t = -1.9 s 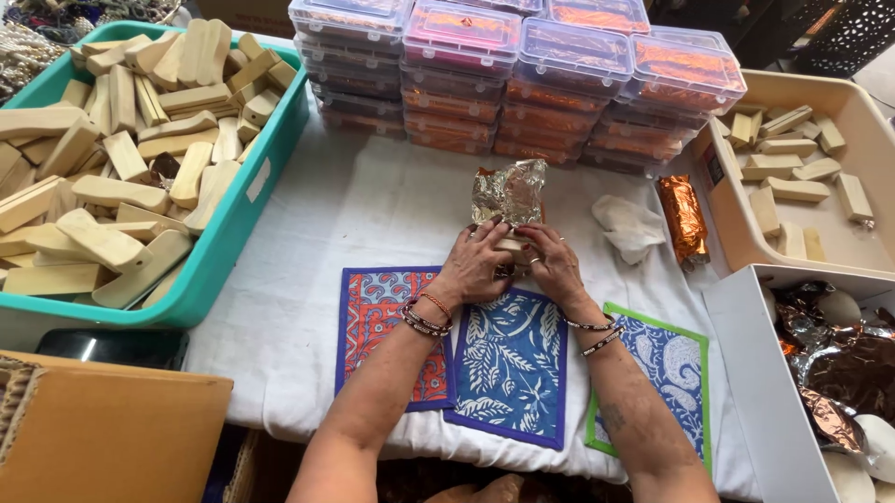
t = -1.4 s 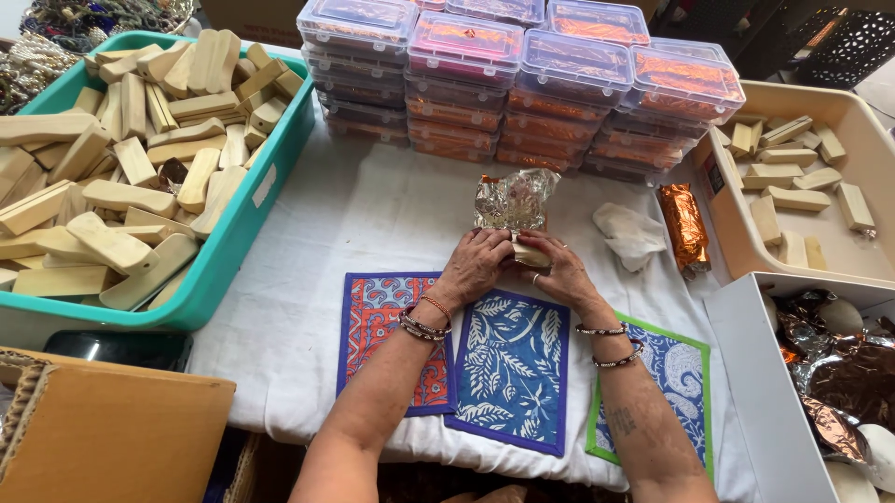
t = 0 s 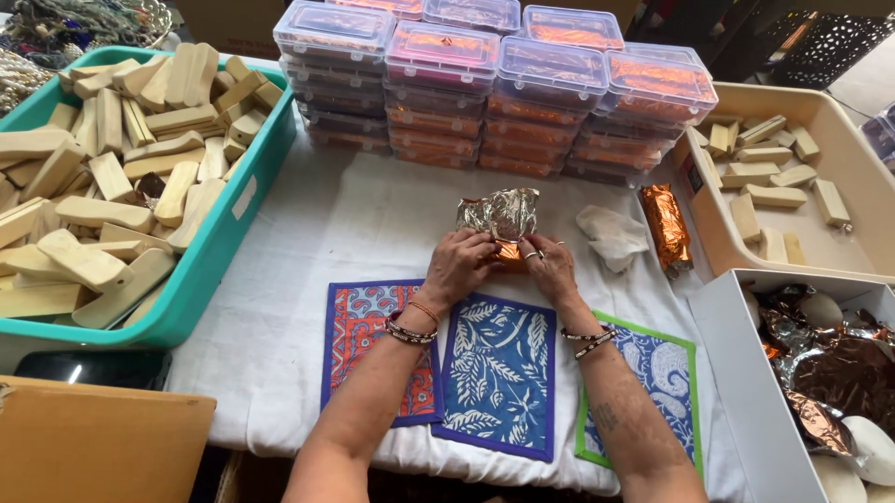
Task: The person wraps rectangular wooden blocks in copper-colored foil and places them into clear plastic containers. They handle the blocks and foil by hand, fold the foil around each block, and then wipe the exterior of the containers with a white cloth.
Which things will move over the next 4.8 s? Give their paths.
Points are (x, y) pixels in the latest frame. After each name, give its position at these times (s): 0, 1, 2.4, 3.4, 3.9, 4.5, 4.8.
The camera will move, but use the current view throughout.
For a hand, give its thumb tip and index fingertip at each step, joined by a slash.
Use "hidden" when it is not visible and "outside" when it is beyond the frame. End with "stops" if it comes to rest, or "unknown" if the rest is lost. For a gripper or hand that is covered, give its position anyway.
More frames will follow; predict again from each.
left hand: (495, 267)/(494, 246) (479, 266)/(482, 231) (495, 260)/(488, 239) (485, 250)/(479, 241) (487, 268)/(489, 233) (486, 251)/(482, 241) (489, 245)/(486, 225)
right hand: (524, 242)/(525, 236) (504, 259)/(513, 230) (531, 238)/(529, 246) (514, 243)/(515, 244) (513, 252)/(521, 237) (515, 247)/(516, 245) (520, 240)/(520, 246)

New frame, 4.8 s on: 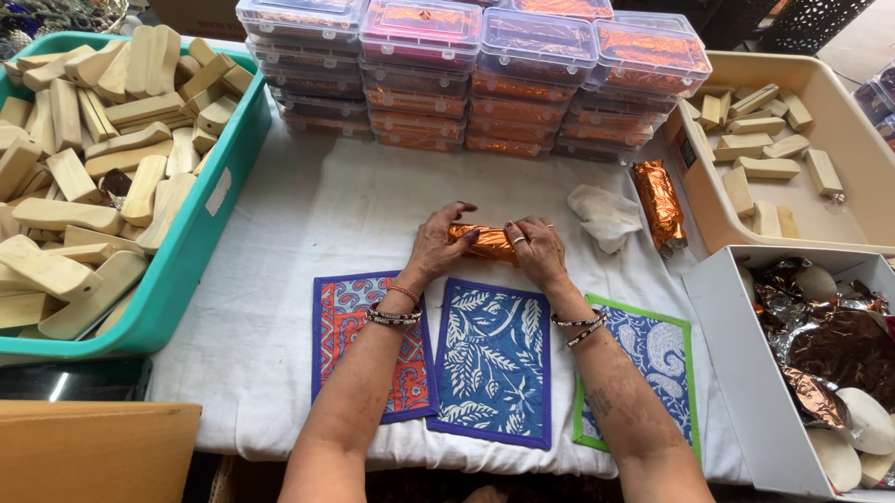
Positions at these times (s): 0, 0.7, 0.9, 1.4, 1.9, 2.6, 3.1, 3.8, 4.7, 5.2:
left hand: (477, 231)/(473, 210) (470, 238)/(475, 221) (471, 234)/(475, 216) (472, 240)/(471, 226) (466, 244)/(469, 221) (467, 243)/(467, 224) (467, 235)/(465, 232) (470, 247)/(474, 233) (473, 230)/(471, 229) (479, 252)/(475, 223)
right hand: (509, 224)/(509, 230) (503, 233)/(502, 227) (508, 226)/(508, 225) (513, 229)/(510, 223) (510, 244)/(504, 224) (510, 253)/(503, 225) (511, 236)/(507, 230) (511, 235)/(509, 226) (506, 237)/(504, 231) (511, 232)/(512, 232)

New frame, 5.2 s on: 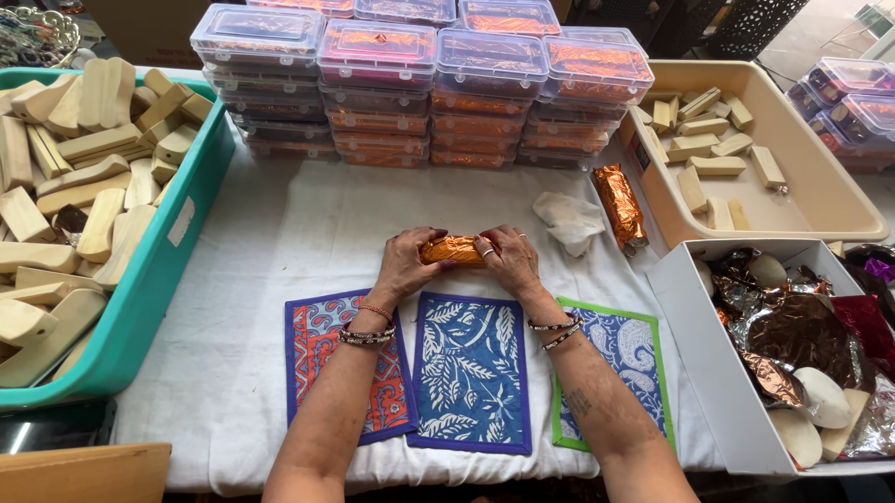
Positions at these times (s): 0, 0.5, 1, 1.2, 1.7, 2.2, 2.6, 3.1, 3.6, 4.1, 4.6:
wooden blocks in copper foil: (456, 251) (457, 249) (456, 255) (457, 255) (459, 254) (456, 256) (454, 260) (457, 255) (452, 243) (519, 197) (596, 209)
left hand: (449, 261)/(443, 233) (445, 261)/(445, 232) (447, 254)/(439, 242) (449, 252)/(438, 239) (443, 263)/(448, 236) (444, 252)/(438, 239) (444, 250)/(442, 238) (444, 270)/(444, 245) (433, 255)/(434, 242) (446, 251)/(443, 234) (445, 254)/(444, 241)
right hand: (479, 240)/(481, 239) (467, 258)/(470, 233) (472, 249)/(471, 242) (471, 249)/(478, 249) (472, 241)/(480, 233) (468, 251)/(473, 241) (471, 244)/(477, 249) (478, 239)/(473, 232) (466, 262)/(459, 235) (525, 221)/(534, 198) (591, 230)/(611, 214)

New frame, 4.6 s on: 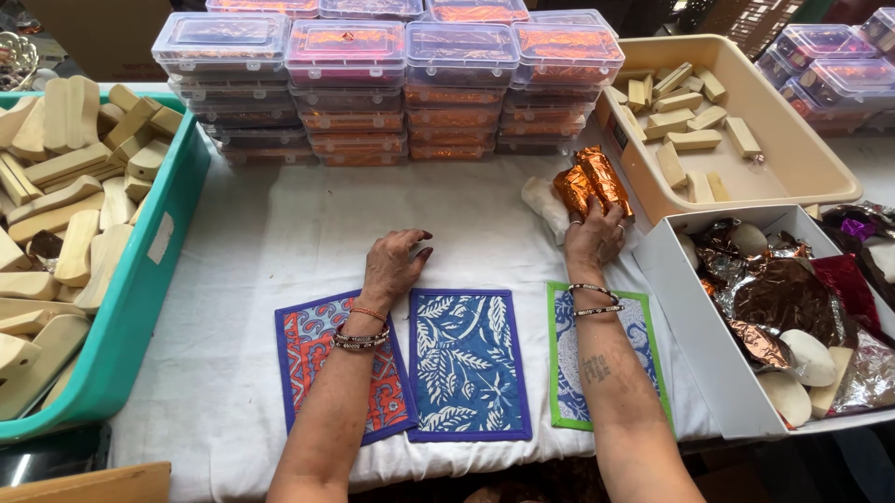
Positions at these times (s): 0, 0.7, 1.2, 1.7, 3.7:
left hand: (429, 251)/(428, 238) (426, 252)/(424, 240) (423, 257)/(421, 247) (364, 401)/(334, 341) outside
right hand: (573, 215)/(592, 197) (507, 229)/(516, 213) (517, 221)/(527, 203) (520, 223)/(526, 212) (520, 213)/(527, 207)

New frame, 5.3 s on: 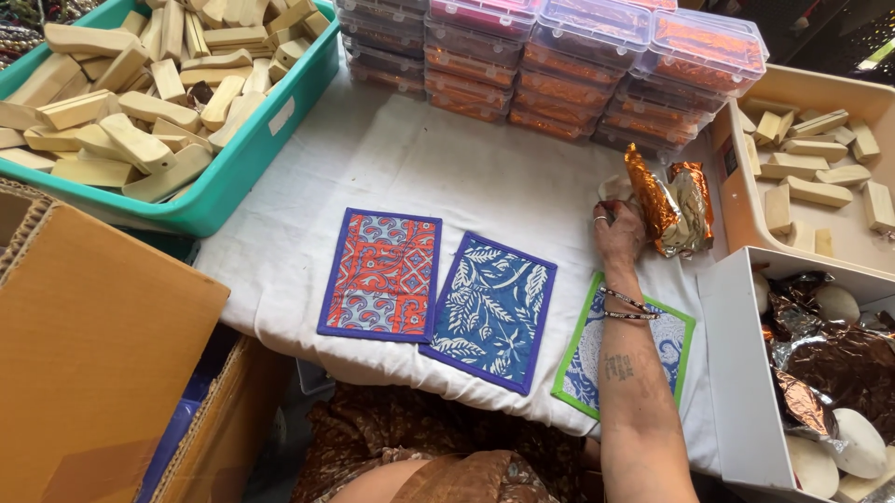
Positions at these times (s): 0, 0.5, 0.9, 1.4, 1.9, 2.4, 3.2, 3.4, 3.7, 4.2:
white wiping cloth: (615, 190) (615, 190) (615, 190) (615, 190) (605, 186) (604, 176) (466, 189) (499, 182) (522, 181) (521, 177)
clear hinged plastic container: hidden hidden hidden (428, 99) (496, 211) (505, 212) (512, 206) (495, 212) stops
right hand: (598, 207)/(605, 204) (599, 206)/(605, 202) (596, 208)/(605, 202) (599, 212)/(615, 198) (614, 205)/(625, 200) (621, 187)/(625, 187) (476, 212)/(480, 191) (508, 202)/(513, 179) (533, 197)/(542, 176) (519, 199)/(524, 178)

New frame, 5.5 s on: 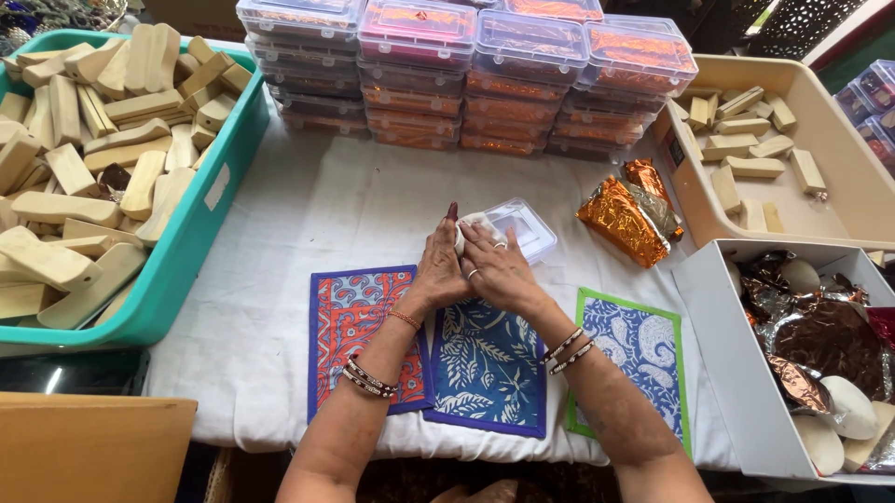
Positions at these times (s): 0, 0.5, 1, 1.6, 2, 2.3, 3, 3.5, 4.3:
white wiping cloth: (473, 228) (531, 209) (523, 220) (531, 236) (516, 249) stops
clear hinged plastic container: (508, 239) (502, 239) (437, 209) (477, 222) (478, 222) (477, 229) (462, 242) (475, 209) (500, 196)
left hand: (486, 280)/(449, 204) (499, 290)/(459, 203) (460, 250)/(408, 197) (486, 268)/(432, 194) (475, 253)/(420, 191) (463, 254)/(427, 191) (400, 215)/(391, 201) (411, 216)/(386, 200) (428, 223)/(399, 200)
right hand: (467, 258)/(463, 233) (544, 217)/(545, 207) (533, 229)/(534, 218) (525, 231)/(525, 214) (527, 221)/(538, 208) (527, 227)/(528, 205) (524, 245)/(513, 228) (507, 236)/(519, 227) (572, 215)/(578, 220)

